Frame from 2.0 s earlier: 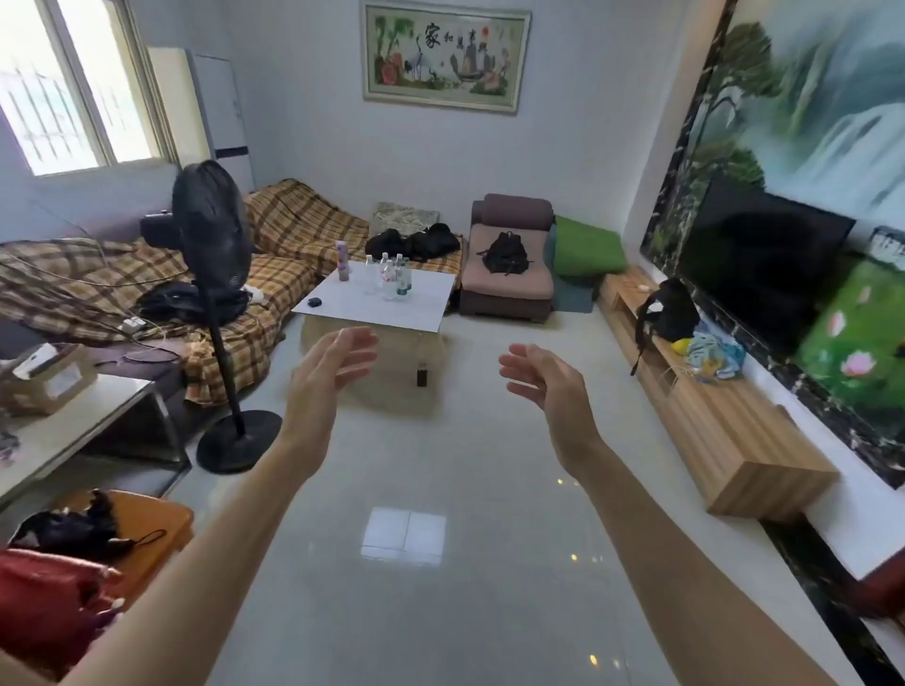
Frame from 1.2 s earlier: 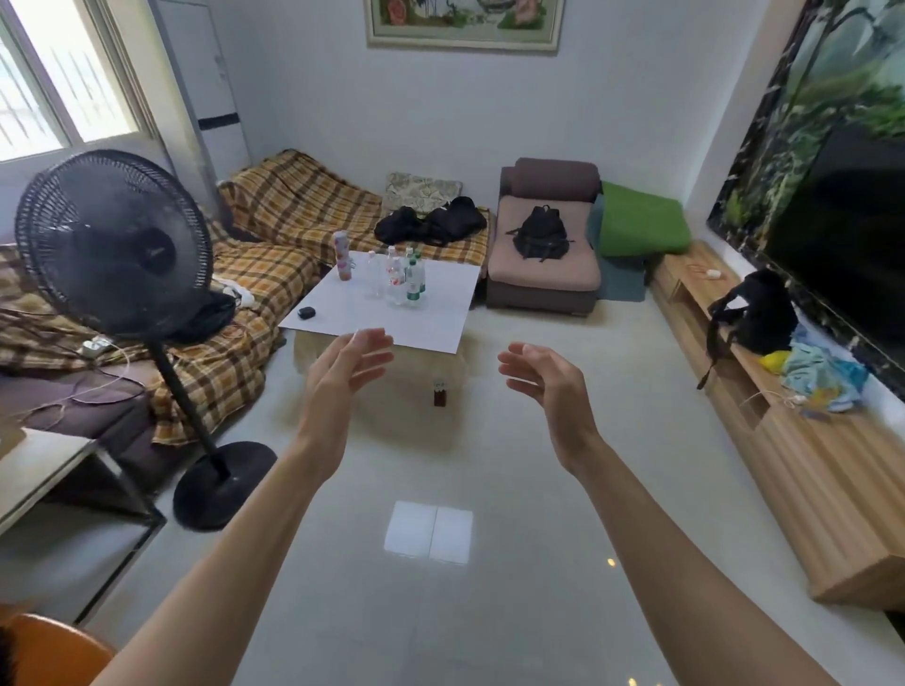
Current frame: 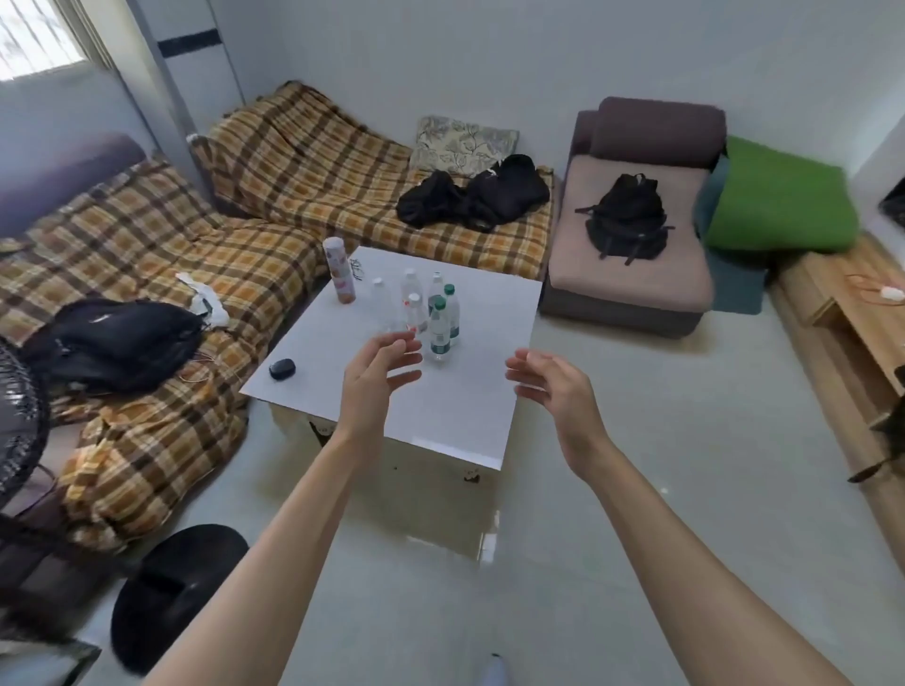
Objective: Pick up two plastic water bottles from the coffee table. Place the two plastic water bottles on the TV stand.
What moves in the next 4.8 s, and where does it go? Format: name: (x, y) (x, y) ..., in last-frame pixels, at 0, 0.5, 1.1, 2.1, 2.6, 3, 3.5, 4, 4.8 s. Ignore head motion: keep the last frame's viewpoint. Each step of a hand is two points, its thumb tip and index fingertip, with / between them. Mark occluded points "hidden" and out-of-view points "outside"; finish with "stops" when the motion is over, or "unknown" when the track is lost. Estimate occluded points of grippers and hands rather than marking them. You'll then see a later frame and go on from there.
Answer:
clear bottle with white cap and red label: (414, 317) (414, 317) (414, 317) (420, 322) (418, 321) (433, 297) (521, 306) (679, 426) outside
clear bottle with green cap and green label: (440, 330) (440, 330) (440, 330) (438, 326) (439, 314) (460, 305) (548, 332) (720, 467) outside
left hand: (398, 346)/(417, 336) (394, 270)/(405, 259) (402, 280)/(406, 278) (413, 303)/(416, 298) (411, 301)/(413, 299) (431, 275)/(428, 273) (520, 283)/(524, 279) (707, 402)/(705, 395) outside
right hand: (531, 357)/(513, 358) (477, 266)/(467, 270) (456, 273)/(454, 274) (436, 310)/(437, 303) (437, 295)/(437, 291) (462, 286)/(463, 278) (554, 313)/(558, 303) (742, 441)/(758, 427) outside

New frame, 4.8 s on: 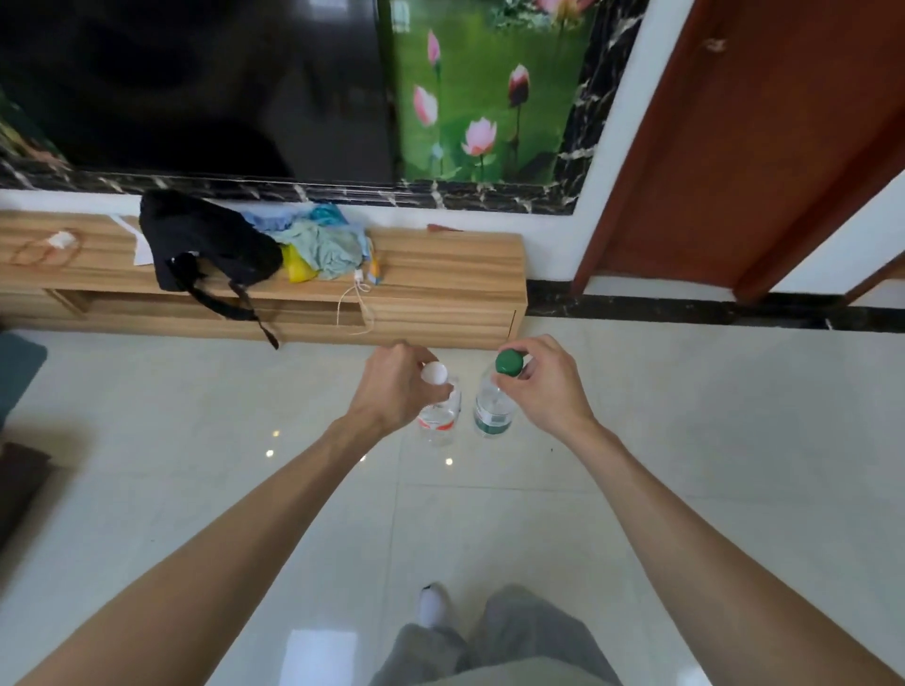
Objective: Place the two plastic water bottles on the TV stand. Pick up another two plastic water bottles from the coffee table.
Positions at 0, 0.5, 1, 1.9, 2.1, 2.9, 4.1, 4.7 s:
clear bottle with white cap and red label: (438, 405) (459, 286) (475, 205) (470, 198) (470, 206) (474, 212) stops
clear bottle with green cap and green label: (496, 396) (513, 275) (518, 202) (489, 200) (489, 208) (485, 214) stops
left hand: (448, 386)/(436, 379) (471, 264)/(461, 259) (478, 191)/(474, 186) (471, 190)/(469, 188) (471, 198)/(469, 196) (472, 204)/(471, 203) (467, 111)/(471, 114) (379, 155)/(383, 155)
right hand: (495, 376)/(496, 354) (512, 259)/(516, 243) (516, 191)/(520, 178) (489, 194)/(492, 189) (489, 204)/(492, 197) (484, 208)/(486, 204) (485, 107)/(482, 117) (413, 130)/(407, 145)

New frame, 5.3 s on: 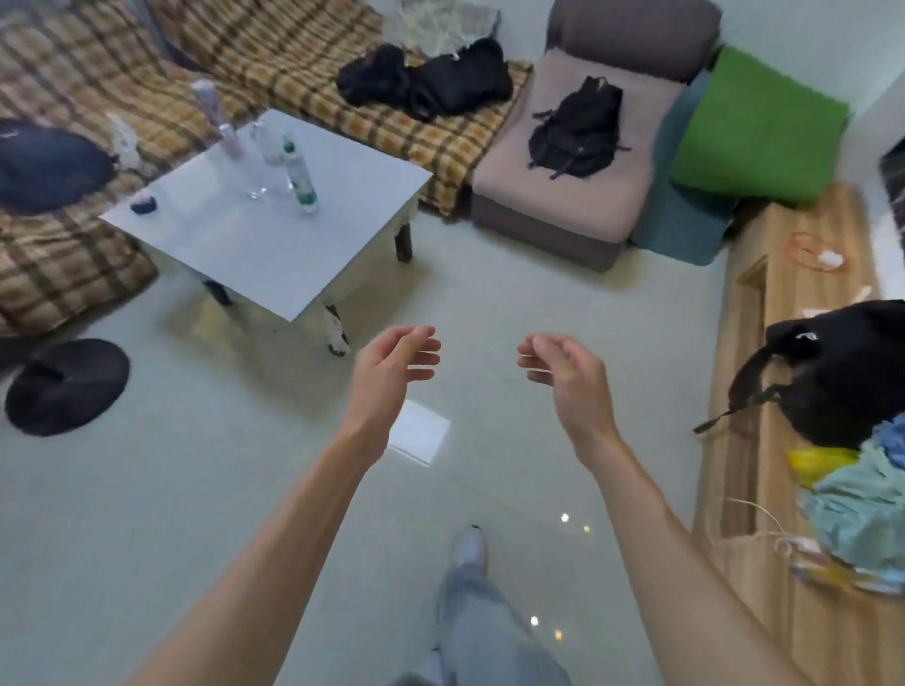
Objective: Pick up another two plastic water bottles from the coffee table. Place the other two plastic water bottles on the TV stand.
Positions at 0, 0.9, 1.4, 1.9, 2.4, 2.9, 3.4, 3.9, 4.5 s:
clear unlabeled bottle with white cap: (247, 170) (247, 170) (247, 170) (247, 170) (247, 170) (250, 176) (258, 168) (280, 159) (308, 208)
clear bottle with green cap and green label: (300, 177) (300, 177) (300, 177) (300, 177) (300, 177) (296, 178) (292, 181) (299, 170) (297, 238)
left hand: (423, 333)/(439, 338) (144, 169)/(164, 173) (102, 76)/(121, 85) (180, 71)/(189, 77) (216, 113)/(215, 106) (223, 133)/(233, 133) (236, 124)/(242, 123) (253, 107)/(265, 110) (263, 163)/(278, 161)
right hand: (538, 342)/(524, 347) (249, 160)/(244, 168) (193, 86)/(191, 93) (240, 84)/(240, 88) (269, 125)/(283, 122) (281, 152)/(289, 147) (283, 152)/(283, 151) (279, 134)/(292, 131) (261, 200)/(278, 189)

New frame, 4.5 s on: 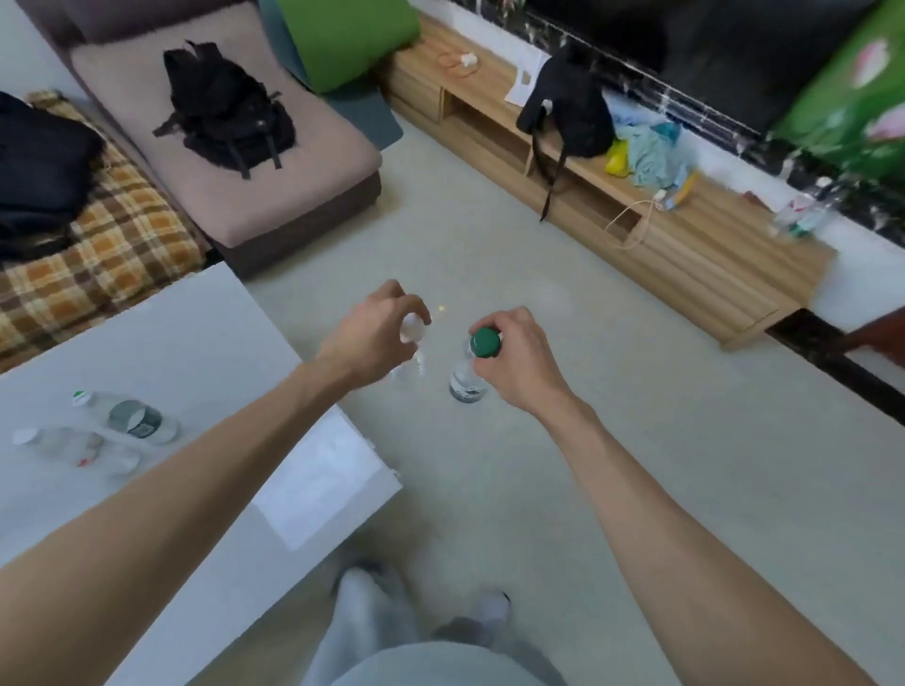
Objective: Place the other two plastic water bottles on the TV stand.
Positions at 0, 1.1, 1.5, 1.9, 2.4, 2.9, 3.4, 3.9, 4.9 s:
clear unlabeled bottle with white cap: (409, 351) (863, 272) (893, 229) (901, 172) (891, 142) (870, 150) (830, 187) (820, 196) (828, 190)
clear bottle with green cap and green label: (474, 368) outside outside outside outside (897, 161) (850, 194) (832, 205) (842, 196)
left hand: (413, 345)/(425, 321) (899, 254)/outside outside outside outside (884, 142)/(879, 138) (839, 183)/(832, 180) (828, 196)/(819, 192) (832, 193)/(820, 188)
right hand: (484, 361)/(471, 335) outside outside outside outside (901, 159)/outside (852, 193)/(857, 192) (833, 203)/(839, 206) (838, 192)/(847, 199)

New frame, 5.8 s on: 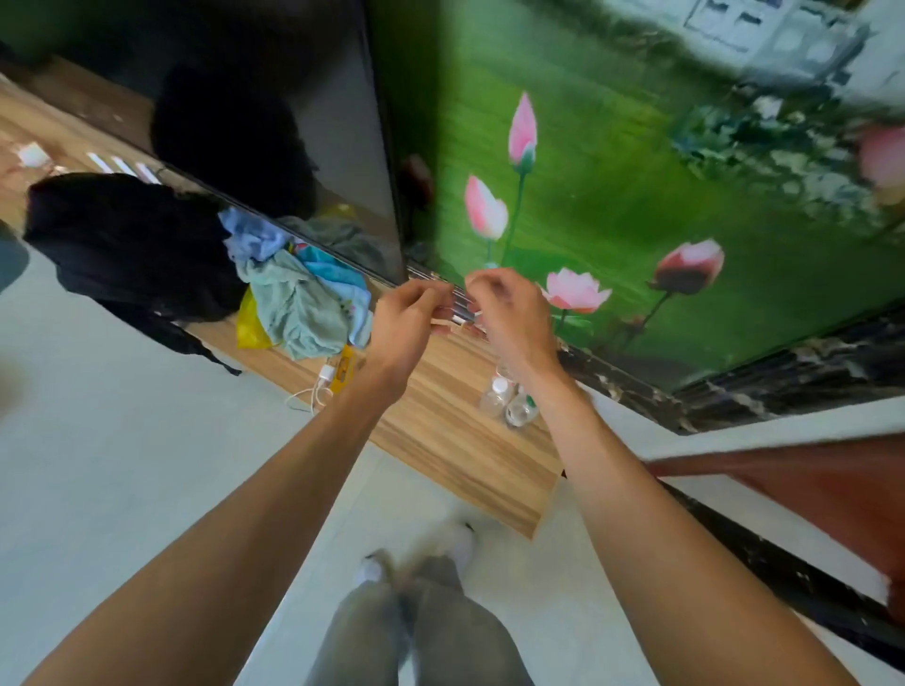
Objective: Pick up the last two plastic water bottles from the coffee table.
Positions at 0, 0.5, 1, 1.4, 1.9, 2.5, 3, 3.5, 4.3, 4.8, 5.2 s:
left hand: (440, 296)/(455, 294) outside/(16, 588) unknown
right hand: (467, 281)/(462, 285) (19, 563)/(32, 576) unknown

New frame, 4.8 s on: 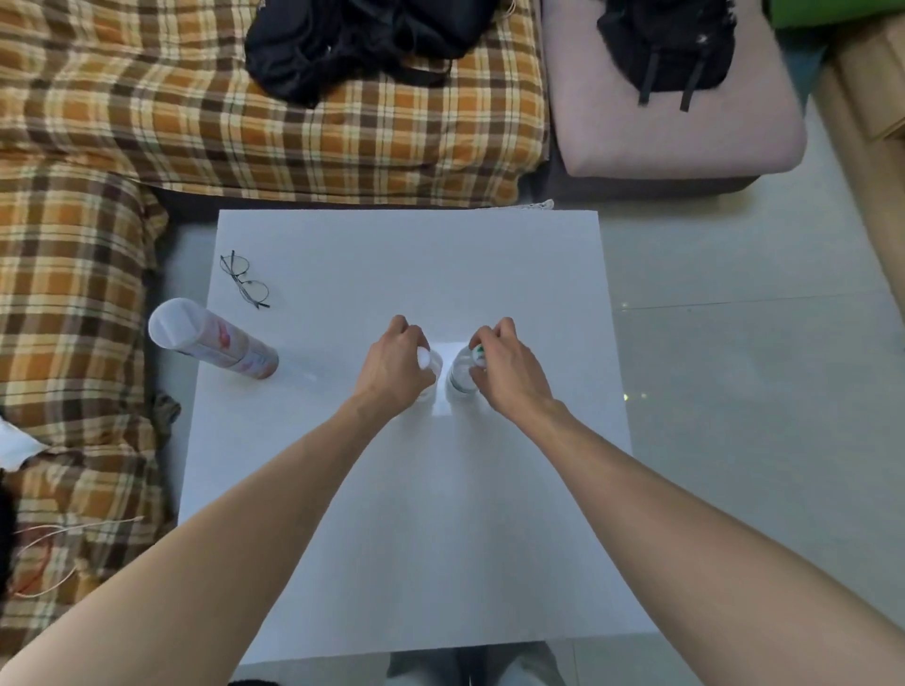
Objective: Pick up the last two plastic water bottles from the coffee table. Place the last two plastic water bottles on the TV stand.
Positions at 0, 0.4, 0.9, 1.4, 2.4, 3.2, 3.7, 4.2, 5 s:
clear bottle with white cap and red label: (427, 369) (485, 360) (649, 422) outside outside outside outside outside outside
clear bottle with white-green cap and dark label: (465, 369) (526, 361) (772, 437) outside outside outside outside outside outside
left hand: (419, 366)/(420, 352) (488, 361)/(492, 345) (728, 425)/(725, 395) outside outside outside outside outside outside
right hand: (482, 366)/(481, 348) (555, 358)/(559, 332) outside outside outside outside outside outside outside

